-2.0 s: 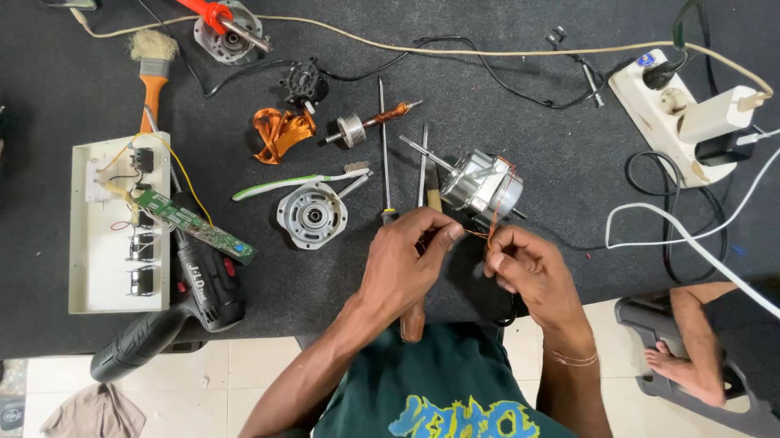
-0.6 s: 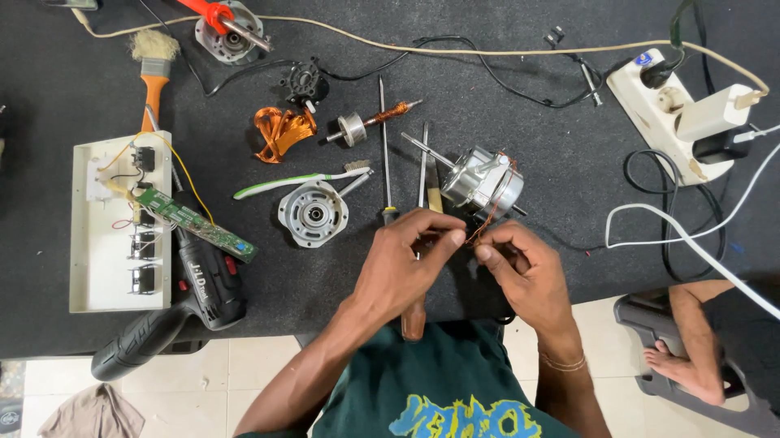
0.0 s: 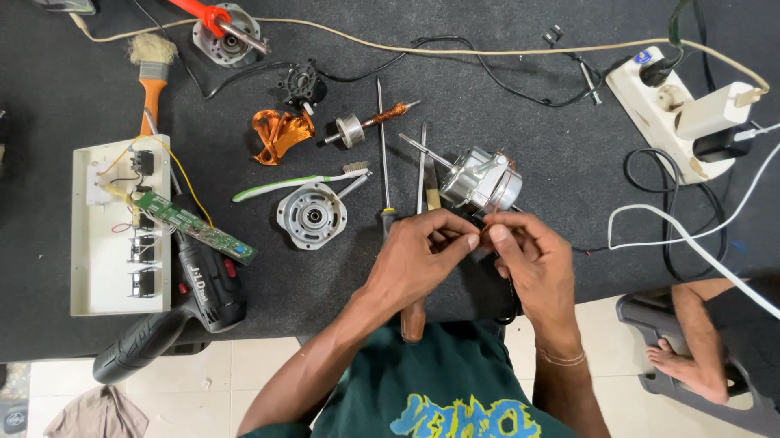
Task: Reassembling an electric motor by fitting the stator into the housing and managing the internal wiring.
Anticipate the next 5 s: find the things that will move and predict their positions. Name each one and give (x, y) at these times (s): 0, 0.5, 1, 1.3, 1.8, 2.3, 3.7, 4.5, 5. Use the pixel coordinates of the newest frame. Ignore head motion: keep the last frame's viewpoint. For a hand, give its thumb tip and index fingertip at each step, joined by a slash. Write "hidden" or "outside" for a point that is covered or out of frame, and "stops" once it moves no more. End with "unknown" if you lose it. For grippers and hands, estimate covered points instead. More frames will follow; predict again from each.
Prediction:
thin copper wire: (484, 229) (485, 226) (495, 225) (494, 226) (482, 236) (488, 233) (479, 252) (492, 244) (480, 246)
left hand: (474, 239)/(474, 232) (475, 226)/(477, 222) (487, 235)/(492, 230) (481, 228)/(486, 225) (454, 218)/(465, 222) (478, 240)/(482, 237) (473, 273)/(470, 273) (479, 258)/(475, 256) (461, 239)/(465, 262)
right hand: (497, 229)/(490, 222) (482, 235)/(482, 231) (487, 241)/(487, 236) (493, 239)/(495, 237) (516, 235)/(511, 232) (489, 252)/(488, 239) (490, 239)/(487, 240) (501, 249)/(496, 241) (495, 248)/(489, 235)

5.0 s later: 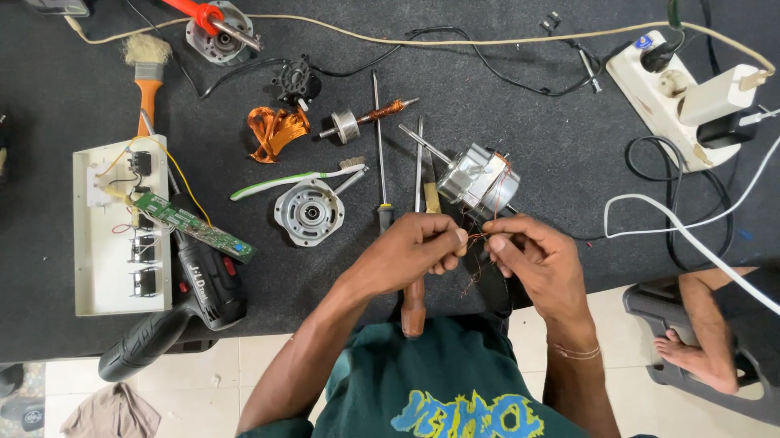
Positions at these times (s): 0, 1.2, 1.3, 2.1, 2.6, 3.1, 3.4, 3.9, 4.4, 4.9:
thin copper wire: (478, 238) (498, 228) (499, 228) (495, 239) (494, 243) stops
left hand: (459, 232)/(463, 255) (487, 241)/(492, 230) (486, 243)/(493, 232) (484, 240)/(483, 243) (483, 244)/(487, 233) (478, 236)/(483, 227) (480, 258)/(485, 258) (470, 240)/(472, 250) (464, 247)/(469, 266) (480, 260)/(477, 250)
right hand: (494, 240)/(487, 227) (500, 238)/(502, 239) (502, 236)/(503, 237) (499, 241)/(496, 237) (507, 240)/(506, 240) (502, 240)/(498, 240) stops

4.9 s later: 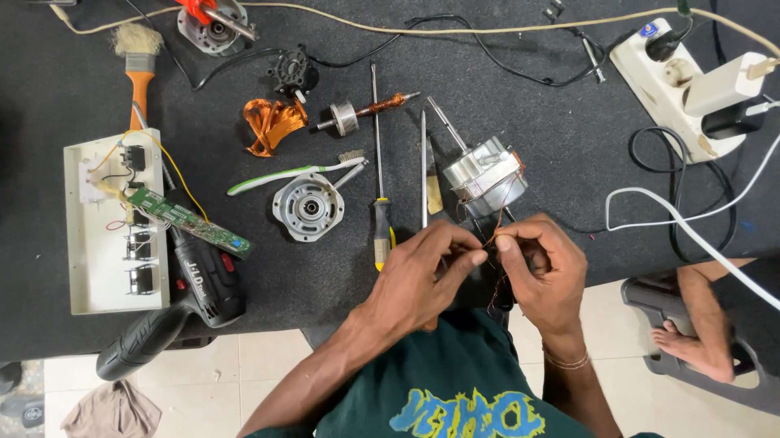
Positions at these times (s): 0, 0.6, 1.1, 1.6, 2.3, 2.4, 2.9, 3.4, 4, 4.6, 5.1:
thin copper wire: (492, 240) (491, 242) (493, 254) (497, 227) (487, 231) (486, 224) (492, 217) (483, 218) (480, 238) (481, 217) (475, 231)
left hand: (482, 255)/(479, 244) (481, 253)/(482, 268) (476, 270)/(471, 290) (491, 230)/(492, 243) (473, 238)/(471, 246) (469, 229)/(452, 234) (493, 222)/(455, 205) (478, 227)/(472, 242) (465, 240)/(474, 277) (478, 229)/(482, 216) (464, 235)/(470, 257)
right hand: (503, 231)/(500, 236) (499, 235)/(493, 239) (504, 247)/(499, 250) (464, 311)/(457, 304) (504, 207)/(504, 184) (508, 203)/(504, 185) (498, 202)/(501, 188) (493, 207)/(496, 185) (487, 215)/(482, 216) (497, 203)/(486, 207) (484, 219)/(473, 221)

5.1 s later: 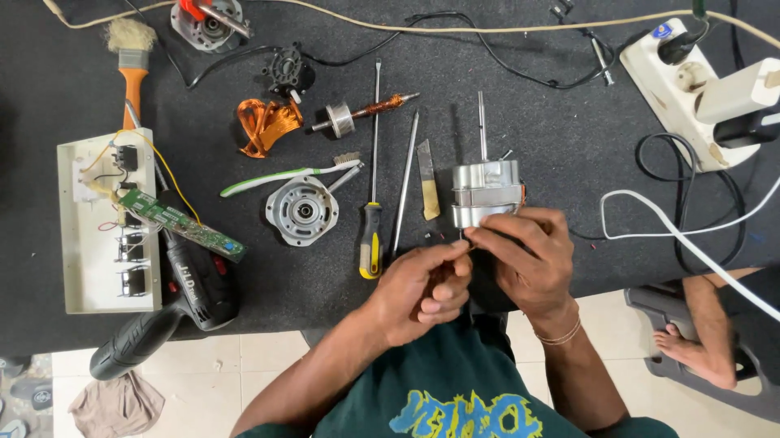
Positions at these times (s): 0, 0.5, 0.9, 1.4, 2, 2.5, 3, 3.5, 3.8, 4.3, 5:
silver electric motor with shaft: (486, 193) (489, 191) (492, 190) (485, 177) (493, 181) (488, 182) (493, 182) stops
thin copper wire: (469, 242) (480, 227) (489, 240) (484, 226) (481, 219) (476, 228) (483, 231) (487, 218) (488, 227) (488, 220) (491, 230)
left hand: (459, 245)/(464, 268) (470, 243)/(484, 229) (479, 244)/(481, 258) (471, 236)/(477, 244) (467, 227)/(471, 229) (469, 236)/(475, 241) (482, 279)/(487, 273) (479, 223)/(486, 219) (478, 234)/(469, 246) (475, 242)/(493, 229) (486, 238)/(489, 244)
right hand: (479, 230)/(467, 232) (485, 217)/(473, 227) (486, 219)/(486, 207) (487, 209)/(496, 185) (484, 203)/(510, 198) (476, 219)/(474, 215) (495, 210)/(485, 214) (493, 219)/(488, 214) stops

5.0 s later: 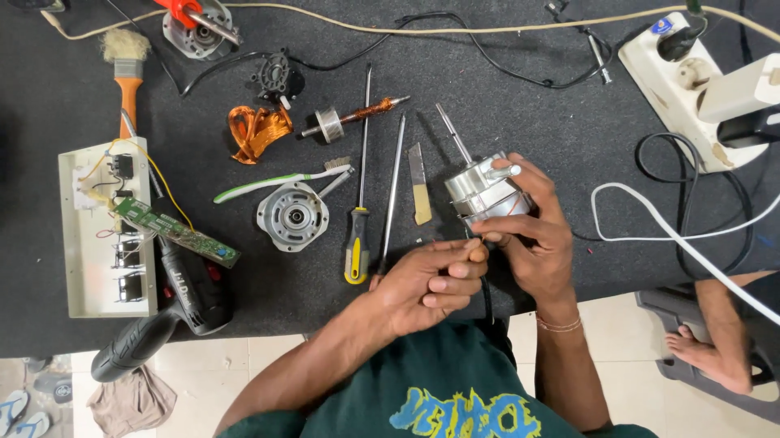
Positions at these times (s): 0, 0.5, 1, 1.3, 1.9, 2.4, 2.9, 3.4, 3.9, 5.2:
left hand: (476, 246)/(478, 252) (481, 253)/(482, 224) (470, 227)/(479, 221) (466, 241)/(471, 247) (477, 263)/(478, 230) (466, 233)/(471, 253) (441, 241)/(447, 221) (457, 243)/(471, 239) (448, 251)/(489, 275) (448, 253)/(463, 235)

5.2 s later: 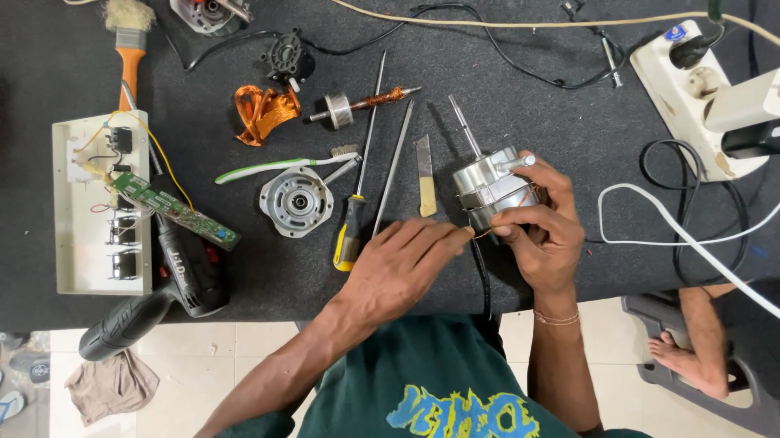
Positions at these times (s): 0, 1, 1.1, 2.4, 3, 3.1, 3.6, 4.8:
left hand: (458, 243)/(474, 226) (453, 241)/(467, 228) (451, 240)/(463, 225) (469, 248)/(475, 257) (440, 253)/(461, 236) (444, 241)/(461, 225) (453, 233)/(467, 269) (451, 247)/(461, 278)

